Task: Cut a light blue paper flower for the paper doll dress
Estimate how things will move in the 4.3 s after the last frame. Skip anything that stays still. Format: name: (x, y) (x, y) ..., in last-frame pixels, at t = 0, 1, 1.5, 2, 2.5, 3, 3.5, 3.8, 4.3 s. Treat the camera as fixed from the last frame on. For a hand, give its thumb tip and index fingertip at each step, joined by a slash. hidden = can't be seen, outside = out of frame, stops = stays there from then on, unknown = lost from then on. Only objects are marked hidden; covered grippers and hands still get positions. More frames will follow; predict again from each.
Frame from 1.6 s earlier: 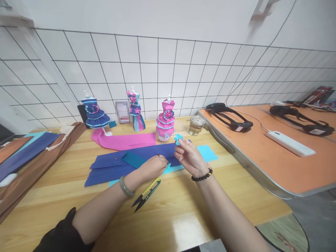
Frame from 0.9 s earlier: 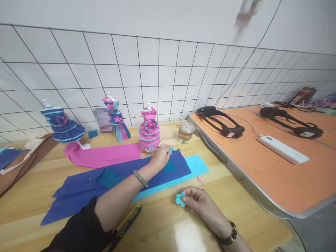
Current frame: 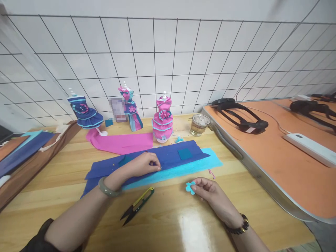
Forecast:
light blue paper flower: (191, 188) (189, 190) (192, 188) (188, 171) (179, 169) (181, 167) (169, 177) stops
white tape strip: hidden hidden hidden (158, 150) (157, 147) (158, 150) (153, 152) (149, 154) (149, 159)
dark blue crepe paper sheet: (147, 162) (149, 165) (146, 166) (149, 172) stops
left hand: (161, 169)/(161, 171) (185, 161)/(183, 156) (172, 162)/(172, 156) (168, 172)/(170, 168) (153, 147)/(155, 148) (144, 148)/(149, 148) (136, 152)/(140, 148) (131, 155)/(136, 152) (132, 164)/(135, 160)
right hand: (192, 187)/(192, 188) (191, 187)/(191, 192) (193, 186)/(193, 189) (190, 169)/(190, 170) (180, 167)/(181, 169) (181, 166)/(182, 167) (168, 176)/(170, 180) (170, 175)/(170, 178) (176, 168)/(174, 173)

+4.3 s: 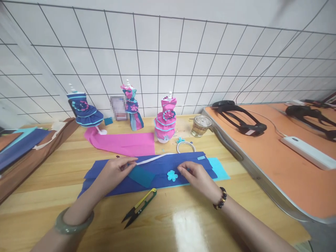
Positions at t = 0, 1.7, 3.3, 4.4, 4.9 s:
yellow and black thread snips: (140, 206) (187, 171) hidden hidden hidden
white tape strip: (152, 160) (170, 181) (44, 193) (62, 177) (62, 177)
left hand: (134, 164)/(137, 159) (160, 200)/(165, 206) (87, 164)/(89, 156) unknown

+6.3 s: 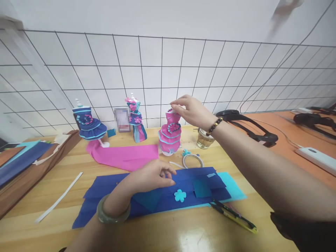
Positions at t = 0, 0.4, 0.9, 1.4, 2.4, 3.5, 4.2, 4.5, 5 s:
pink paper dress on mannequin: (171, 132) (170, 132) (165, 132) (166, 134) stops
left hand: (175, 183)/(177, 176) (170, 161)/(171, 156) (162, 151)/(162, 148) (160, 149)/(162, 150) (159, 146)/(158, 147) (161, 148)/(157, 147) (150, 144)/(139, 141) (150, 144)/(141, 140) (181, 165)/(180, 160)
right hand: (174, 106)/(172, 106) (171, 106)/(173, 112) (167, 105)/(168, 111) (167, 107)/(170, 114) (166, 108)/(169, 117) (209, 162)/(205, 158) (211, 159)/(212, 163) (207, 163)/(208, 167) (207, 191)/(201, 188)

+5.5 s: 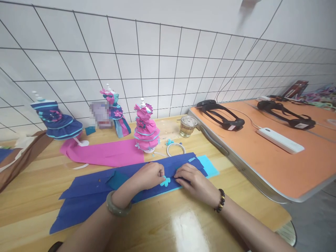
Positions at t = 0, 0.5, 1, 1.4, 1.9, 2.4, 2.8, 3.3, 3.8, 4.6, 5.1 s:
light blue paper flower: (165, 181) (169, 169) (168, 167) (169, 169) (169, 171) (165, 182) stops
white tape roll: (176, 150) (176, 150) (176, 150) (176, 150) (176, 150) (176, 150) (172, 148) (175, 145) (185, 137) (180, 147) (184, 143)
left hand: (165, 179)/(163, 179) (169, 168)/(166, 170) (167, 166)/(166, 171) (168, 166)/(169, 165) (169, 170)/(170, 164) (162, 181)/(166, 175) (164, 175)/(162, 168) (170, 175)/(165, 165) (170, 173)/(166, 164) (170, 153)/(173, 166) (180, 174)/(178, 171)
right hand: (178, 180)/(174, 179) (168, 170)/(166, 160) (170, 167)/(168, 159) (171, 165)/(170, 159) (170, 169)/(168, 162) (179, 159)/(176, 158) (170, 152)/(173, 155) (172, 147)/(175, 153) (189, 138)/(184, 142) (182, 157)/(181, 157) (183, 155)/(181, 152)

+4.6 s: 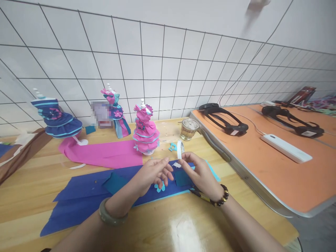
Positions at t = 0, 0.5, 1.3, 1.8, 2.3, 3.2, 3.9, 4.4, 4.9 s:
white tape roll: (180, 150) (185, 146) (179, 159) (180, 163) stops
left hand: (169, 157)/(172, 170) (178, 180)/(177, 176) (172, 176)/(172, 175) (174, 175)/(173, 175) (176, 177)/(178, 175) (174, 178)/(172, 173) (173, 173)/(169, 162) (174, 174)/(173, 161) (173, 173)/(172, 155)
right hand: (182, 161)/(180, 162) (182, 159)/(181, 156) (179, 159)/(176, 158) (175, 175)/(171, 175) (174, 175)/(175, 179) (179, 166)/(177, 170) (177, 167)/(174, 170) (177, 166)/(175, 169) (188, 164)/(185, 167)

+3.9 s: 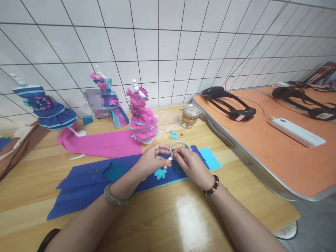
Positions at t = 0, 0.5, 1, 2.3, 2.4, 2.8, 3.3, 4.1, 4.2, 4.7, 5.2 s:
yellow and black thread snips: (206, 185) (206, 185) (206, 185) (179, 161) (179, 161) (179, 161) (179, 163) (191, 188) (191, 188) (194, 194) (194, 194)
left hand: (173, 161)/(168, 150) (174, 162)/(173, 149) (173, 161)/(172, 143) (172, 163)/(173, 145) (172, 163)/(173, 146) (173, 165)/(175, 147) (173, 166)/(174, 144) (164, 152)/(164, 133) (162, 151)/(162, 132) (162, 148)/(163, 129) (153, 141)/(152, 123)
right hand: (176, 155)/(173, 158) (176, 154)/(174, 158) (188, 152)/(185, 155) (183, 161)/(185, 171) (182, 161)/(184, 171) (182, 160)/(183, 170) (183, 163)/(183, 173) (196, 195)/(191, 185) (195, 195)/(191, 186) (188, 167)/(180, 158) (161, 147)/(157, 138)

